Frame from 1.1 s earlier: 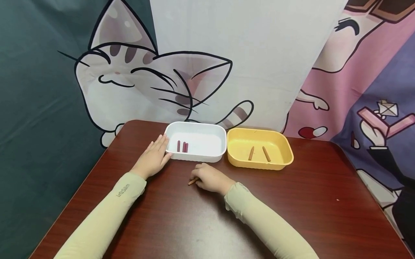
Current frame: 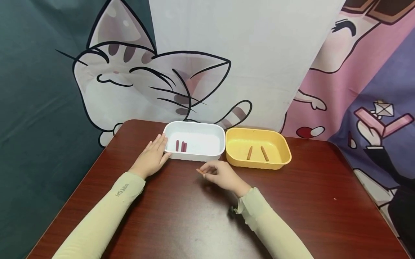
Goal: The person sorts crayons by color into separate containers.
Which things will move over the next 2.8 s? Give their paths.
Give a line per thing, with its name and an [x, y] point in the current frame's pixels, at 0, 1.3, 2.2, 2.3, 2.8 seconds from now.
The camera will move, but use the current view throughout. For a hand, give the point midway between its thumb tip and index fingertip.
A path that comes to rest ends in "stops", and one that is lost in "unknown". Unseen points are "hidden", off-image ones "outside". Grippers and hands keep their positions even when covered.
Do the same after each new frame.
orange-brown crayon: [201, 172] [241, 143] [238, 148] [236, 150] [231, 150]
right hand: [201, 175] [241, 140] [238, 148] [239, 148] unknown

